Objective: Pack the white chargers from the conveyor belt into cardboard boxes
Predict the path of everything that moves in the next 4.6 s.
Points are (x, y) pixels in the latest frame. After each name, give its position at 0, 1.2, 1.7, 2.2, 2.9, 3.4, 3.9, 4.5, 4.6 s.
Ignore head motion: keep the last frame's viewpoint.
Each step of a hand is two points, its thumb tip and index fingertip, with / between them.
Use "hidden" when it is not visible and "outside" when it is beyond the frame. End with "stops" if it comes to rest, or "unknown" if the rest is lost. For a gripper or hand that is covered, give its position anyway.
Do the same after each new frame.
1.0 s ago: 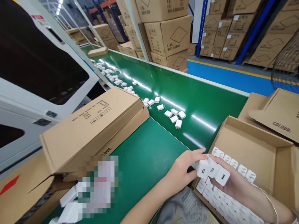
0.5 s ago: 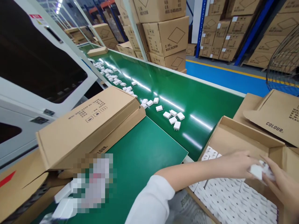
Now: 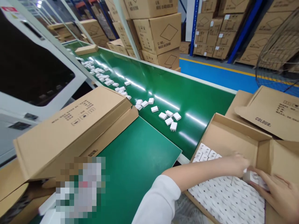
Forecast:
white charger: hidden (214, 164) (265, 169) hidden hidden hidden hidden hidden hidden
pair of white chargers: (171, 124) (171, 124) (173, 125) (177, 126) (181, 127) (184, 131) (180, 137) (196, 151) (199, 153)
pair of white chargers: (174, 115) (174, 115) (174, 115) (174, 115) (181, 118) (184, 108) (193, 119) (220, 150) (223, 150)
left hand: (244, 173)/(246, 170) (211, 168)/(214, 156) (182, 133)/(182, 128) (176, 129)/(177, 124) (173, 125)/(178, 123) (181, 129)/(184, 126) (173, 123)/(183, 127) (196, 134)/(206, 143) (199, 134)/(208, 143)
right hand: (251, 182)/(251, 174) (215, 168)/(212, 154) (273, 174)/(258, 161) (225, 139)/(219, 133) (182, 121)/(183, 117) (185, 114)/(184, 115) unknown

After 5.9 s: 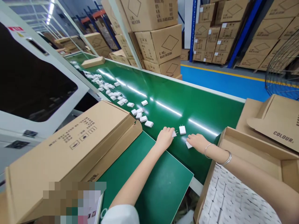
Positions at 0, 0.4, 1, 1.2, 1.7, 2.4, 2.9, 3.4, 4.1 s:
pair of white chargers: (172, 133) (169, 139) (192, 161) (200, 176) (243, 190) hidden hidden hidden hidden
pair of white chargers: (189, 144) (185, 132) (209, 166) (220, 182) (265, 175) (295, 209) hidden hidden hidden
white charger: hidden hidden (172, 137) (172, 137) (172, 137) (172, 137) (172, 137) (184, 138) (179, 154)
white charger: (149, 124) (149, 124) (149, 124) (149, 124) (149, 124) (149, 124) (162, 132) (167, 134) (173, 155)
left hand: (171, 137)/(174, 131) (165, 142)/(172, 138) (195, 168)/(197, 154) (207, 188)/(209, 169) (248, 207)/(252, 179) (241, 161)/(241, 161) (163, 136)/(166, 133) (161, 141)/(160, 135) (162, 174)/(161, 162)
right hand: (194, 142)/(189, 142) (186, 129)/(182, 131) (206, 166)/(202, 155) (213, 181)/(209, 169) (253, 181)/(245, 164) (272, 190)/(264, 196) (206, 151)/(198, 149) (180, 146)/(178, 142) (163, 163)/(157, 161)

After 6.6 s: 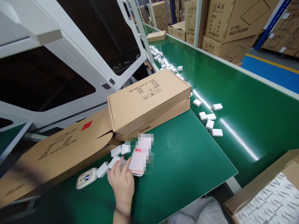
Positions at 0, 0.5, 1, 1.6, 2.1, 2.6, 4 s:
pair of white chargers: (214, 129) (214, 129) (214, 129) (219, 132) (285, 156) outside hidden
pair of white chargers: (207, 116) (207, 116) (207, 116) (207, 116) (227, 128) (255, 136) hidden
left hand: (127, 168)/(131, 159) (128, 168)/(131, 158) (130, 171)/(134, 160) (213, 135)/(215, 131) (219, 136)/(216, 128) (222, 138)/(226, 128) outside

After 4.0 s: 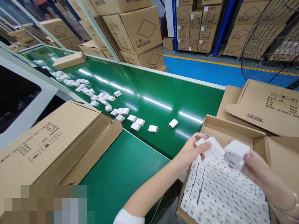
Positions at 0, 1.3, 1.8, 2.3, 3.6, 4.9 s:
pair of white chargers: (137, 124) (134, 123) (122, 121) (134, 125) (254, 160) hidden
pair of white chargers: (173, 123) (173, 123) (143, 121) hidden (266, 163) hidden
white charger: hidden hidden hidden hidden (153, 130) (166, 133)
left hand: (212, 142)/(210, 139) (142, 130)/(147, 125) (136, 131)/(138, 125) (145, 135)/(153, 130) (234, 158)/(234, 154) (148, 136)/(147, 125)

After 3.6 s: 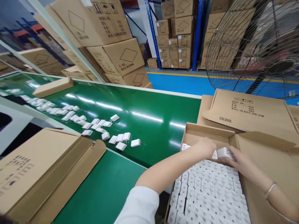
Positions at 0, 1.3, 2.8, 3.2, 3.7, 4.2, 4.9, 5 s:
white charger: (135, 143) (148, 144) hidden hidden hidden hidden hidden hidden
pair of white chargers: hidden hidden (123, 143) (125, 143) (114, 139) (126, 138) (167, 145) (179, 135)
pair of white chargers: hidden hidden (134, 140) (133, 141) (131, 139) (133, 147) (191, 147) (200, 138)
left hand: (211, 156)/(211, 153) (132, 150)/(131, 140) (151, 140)/(156, 135) (130, 146)/(129, 142) (114, 139)/(121, 136) (132, 142)/(132, 139) (177, 151)/(177, 145) (189, 144)/(186, 134)
right hand: (222, 156)/(223, 151) (149, 149)/(145, 143) (204, 138)/(200, 135) (146, 143)/(144, 145) (137, 145)/(137, 147) (139, 152)/(143, 146) (197, 145)/(193, 146) (201, 140)/(206, 136)

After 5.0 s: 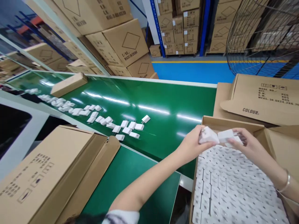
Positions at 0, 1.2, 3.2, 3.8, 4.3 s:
pair of white chargers: (120, 137) (134, 138) (237, 138) hidden hidden
pair of white chargers: (146, 119) (155, 120) (256, 139) (236, 136) hidden
left hand: (217, 145)/(210, 133) (133, 139)/(139, 136) (235, 146)/(232, 130) (181, 136)/(185, 134) (142, 147)/(144, 142)
right hand: (227, 139)/(230, 133) (152, 122)/(148, 122) (253, 141)/(259, 134) (233, 135)/(231, 135) (158, 136)/(150, 136)

